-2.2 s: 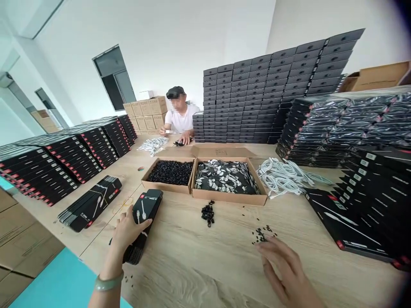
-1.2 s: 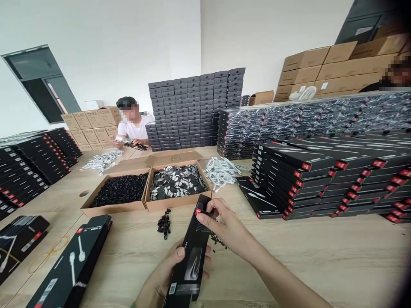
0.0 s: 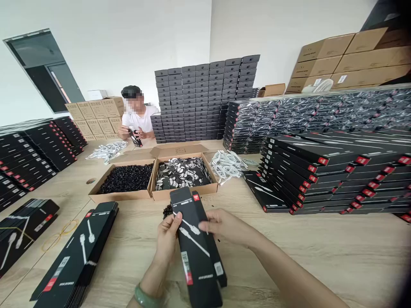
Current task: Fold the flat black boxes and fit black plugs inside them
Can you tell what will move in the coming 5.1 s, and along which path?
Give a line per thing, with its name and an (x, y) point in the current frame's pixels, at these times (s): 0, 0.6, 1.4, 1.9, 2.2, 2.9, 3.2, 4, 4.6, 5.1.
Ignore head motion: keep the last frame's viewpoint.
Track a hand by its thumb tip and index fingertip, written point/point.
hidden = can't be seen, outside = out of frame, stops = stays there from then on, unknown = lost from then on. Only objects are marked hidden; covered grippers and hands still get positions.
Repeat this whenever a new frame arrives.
black cable packaging box: (197, 246) (196, 237) (164, 211) (165, 212) (166, 212) (157, 212) (182, 250) (209, 253) (211, 250) (211, 280)
left hand: (182, 213)/(184, 223) (191, 218)/(190, 235) (162, 209)/(168, 224) (161, 208)/(169, 222) (163, 209)/(171, 214) (168, 219)/(170, 223) (186, 231)/(188, 219) (194, 238)/(196, 223) (180, 216)/(180, 203) (215, 272)/(222, 254)
right hand: (198, 223)/(200, 228) (202, 211)/(200, 214) (194, 229)/(189, 219) (193, 217)/(188, 209) (197, 233)/(190, 219) (189, 225)/(189, 215) (197, 217)/(199, 209) (214, 219)/(207, 207) (206, 214)/(201, 212) (187, 209)/(193, 208)

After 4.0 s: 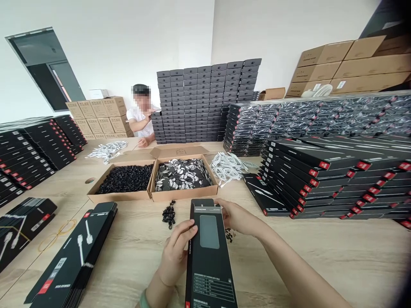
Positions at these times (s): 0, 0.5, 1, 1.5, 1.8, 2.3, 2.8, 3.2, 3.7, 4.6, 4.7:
black cable packaging box: (209, 257) (212, 254) (212, 285) (200, 261) (200, 266) (200, 274) (201, 276) (201, 273) (202, 273) (178, 223) (179, 206)
small black plug: hidden hidden hidden hidden (217, 210) (209, 228) (210, 229) hidden hidden hidden hidden
left hand: (194, 241)/(197, 226) (180, 218)/(181, 204) (216, 277)/(223, 258) (196, 226)/(199, 217) (200, 231)/(198, 217) (212, 250)/(213, 231) (214, 252)/(217, 230) (208, 242)/(211, 230) (205, 239)/(209, 227) unknown
right hand: (215, 222)/(208, 209) (207, 216)/(202, 215) (187, 211)/(193, 210) (191, 201)/(190, 204) (218, 208)/(222, 200) (211, 226)/(216, 216) (210, 227)/(215, 221) (204, 219)/(208, 224) (206, 216)/(208, 223) (214, 201)/(215, 208) (212, 205)/(215, 211)

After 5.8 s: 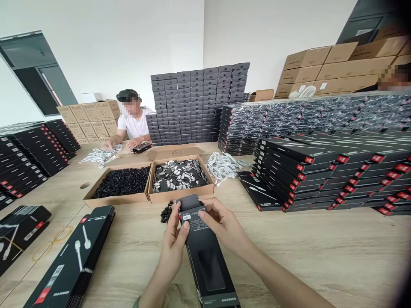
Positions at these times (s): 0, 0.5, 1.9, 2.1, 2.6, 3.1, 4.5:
black cable packaging box: (205, 254) (202, 260) (197, 263) (198, 264) (197, 266) (195, 268) (187, 224)
left hand: (186, 220)/(181, 202) (184, 219)/(188, 220) (192, 225)/(194, 226) (193, 225)/(194, 225) (194, 225)/(191, 224) (191, 224)/(189, 222) (190, 229)/(188, 212)
right hand: (201, 211)/(197, 205) (199, 215)/(203, 227) (205, 207)/(197, 223) (204, 215)/(196, 221) (203, 225)/(192, 221) (203, 227)/(189, 217) (208, 213)/(199, 201)

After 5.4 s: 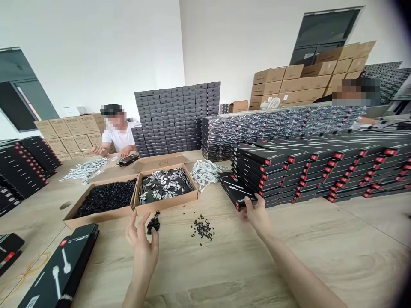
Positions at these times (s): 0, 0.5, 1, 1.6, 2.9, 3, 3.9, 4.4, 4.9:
black cable packaging box: (58, 275) (70, 259) (80, 247) (173, 252) (159, 236) (160, 232) (178, 251) (185, 250) (179, 253)
right hand: (246, 196)/(251, 191) (238, 202)/(230, 195) (207, 214)/(197, 211) (182, 215)/(183, 217) (175, 249)/(167, 241) unknown

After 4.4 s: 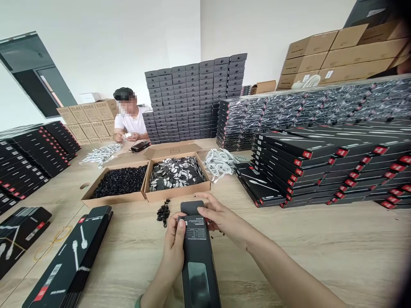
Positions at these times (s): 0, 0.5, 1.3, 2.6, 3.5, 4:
black cable packaging box: (198, 257) (196, 261) (197, 264) (195, 267) (193, 258) (191, 223)
left hand: (182, 219)/(186, 218) (186, 221)/(189, 217) (188, 223)/(186, 219) (190, 224)/(191, 212) (177, 216)/(178, 208) (155, 211)/(158, 210)
right hand: (198, 208)/(191, 202) (195, 203)/(185, 209) (195, 215)/(189, 215) (193, 215)/(198, 228) (190, 213)/(189, 210) (204, 232)/(198, 224)

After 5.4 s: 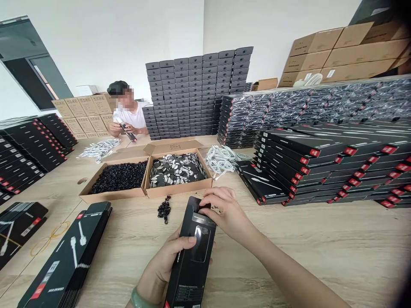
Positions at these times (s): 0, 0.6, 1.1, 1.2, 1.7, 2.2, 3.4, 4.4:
black cable packaging box: (191, 255) (155, 229) (157, 230) (163, 233) (165, 234) (179, 243) (178, 245) (183, 247)
small black plug: hidden hidden hidden hidden hidden (190, 192) (186, 203) (187, 207)
left hand: (196, 238)/(204, 224) (143, 204)/(162, 198) (145, 206)/(162, 197) (152, 209)/(168, 200) (156, 209)/(169, 202) (179, 221)/(180, 201) (184, 226)/(182, 201) (187, 232)/(188, 206)
right hand: (202, 207)/(201, 208) (199, 210)/(198, 217) (170, 204)/(173, 206) (175, 201)/(180, 205) (187, 193)/(189, 193) (191, 188)/(187, 183) (189, 199)/(191, 199) (188, 204)/(191, 208)

